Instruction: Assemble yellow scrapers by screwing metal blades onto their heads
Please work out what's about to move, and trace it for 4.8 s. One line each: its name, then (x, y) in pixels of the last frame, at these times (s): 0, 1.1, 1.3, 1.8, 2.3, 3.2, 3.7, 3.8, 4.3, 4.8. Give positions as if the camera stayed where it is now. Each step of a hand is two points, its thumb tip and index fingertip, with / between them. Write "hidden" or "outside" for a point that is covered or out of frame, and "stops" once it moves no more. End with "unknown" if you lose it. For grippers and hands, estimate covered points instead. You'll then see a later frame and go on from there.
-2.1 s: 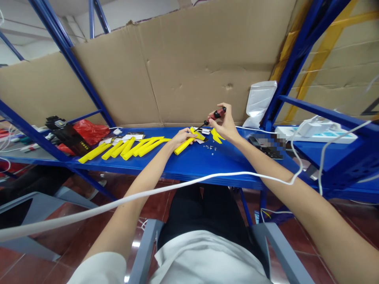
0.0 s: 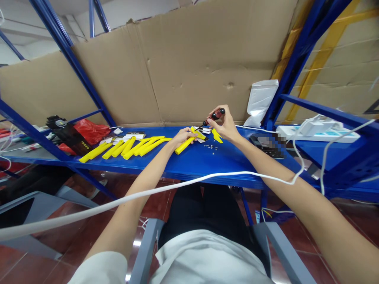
red and black screwdriver: (211, 118) (208, 121) (209, 122) (209, 117) (209, 119) (226, 112) (219, 115) (219, 114) (221, 114) (216, 116)
yellow scraper with blade: (188, 142) (184, 135) (185, 131) (189, 137) (189, 137) (191, 125) (193, 130) (194, 131) (193, 130) (191, 133)
left hand: (199, 136)/(192, 133) (193, 125)/(187, 124) (192, 122)/(186, 120) (199, 128)/(196, 124) (201, 129)/(197, 125) (193, 124)/(196, 123) (196, 125)/(201, 127) stops
right hand: (208, 121)/(213, 111) (207, 125)/(216, 122) (206, 127)/(210, 126) (200, 124)/(208, 125) (199, 128)/(207, 126) (215, 112)/(221, 116) (205, 118)/(215, 120) (205, 119)/(216, 120) (208, 116)/(217, 119) (201, 126)/(213, 123)

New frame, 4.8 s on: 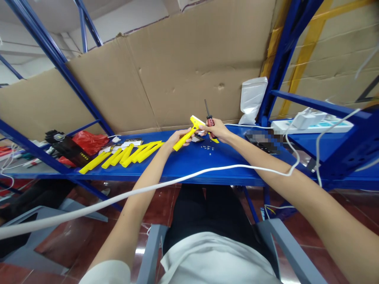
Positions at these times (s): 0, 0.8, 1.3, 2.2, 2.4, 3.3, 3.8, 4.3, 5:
red and black screwdriver: (209, 118) (231, 115) (238, 113) (247, 112) (244, 112) (222, 116) (218, 117) (217, 116) (221, 118)
yellow scraper with blade: (187, 136) (205, 119) (210, 117) (219, 110) (218, 111) (205, 115) (198, 123) (196, 124) (189, 127)
black and white card sleeve: (198, 136) (194, 137) (194, 132) (196, 120) (197, 120) (196, 117) (203, 118) (202, 121) (188, 108)
left hand: (191, 128)/(196, 131) (195, 141)/(193, 134) unknown
right hand: (196, 128)/(207, 124) (219, 112)/(224, 113) (224, 112)/(229, 113) (234, 107)/(239, 111) unknown

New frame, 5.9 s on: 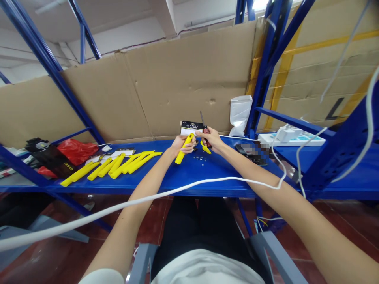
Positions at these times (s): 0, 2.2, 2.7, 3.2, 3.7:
yellow scraper with blade: (185, 147) hidden (121, 164) stops
black and white card sleeve: (192, 129) hidden (133, 150) stops
yellow scraper handle: (135, 162) (135, 162) (135, 162) (144, 157) (147, 159)
right hand: (193, 131)/(203, 133) (198, 135)/(201, 135) (198, 134)/(201, 135) (197, 133)/(201, 135) (201, 136)/(204, 137)

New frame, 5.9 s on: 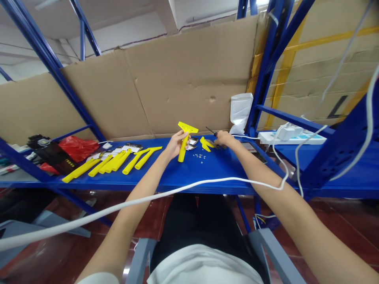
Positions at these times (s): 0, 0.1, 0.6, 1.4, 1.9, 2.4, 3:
red and black screwdriver: (215, 134) (215, 133) (218, 123) (203, 130) (205, 129) (206, 137) (206, 140)
yellow scraper handle: (184, 143) (184, 143) (184, 151) (184, 153) (181, 151) stops
metal scraper blade: hidden hidden (205, 126) (196, 139) (191, 134) (187, 130) (188, 131)
left hand: (190, 134)/(188, 133) (190, 134)/(188, 133) (196, 142)/(196, 141) (198, 141)/(196, 142) (194, 136)/(191, 139) (190, 131)/(187, 136) (191, 132)/(188, 137)
right hand: (217, 146)/(216, 141) (217, 145)/(216, 140) (200, 125)/(213, 125) (191, 137)/(196, 137) (196, 128)/(199, 135) (202, 145)/(208, 144) (204, 146)/(207, 144)

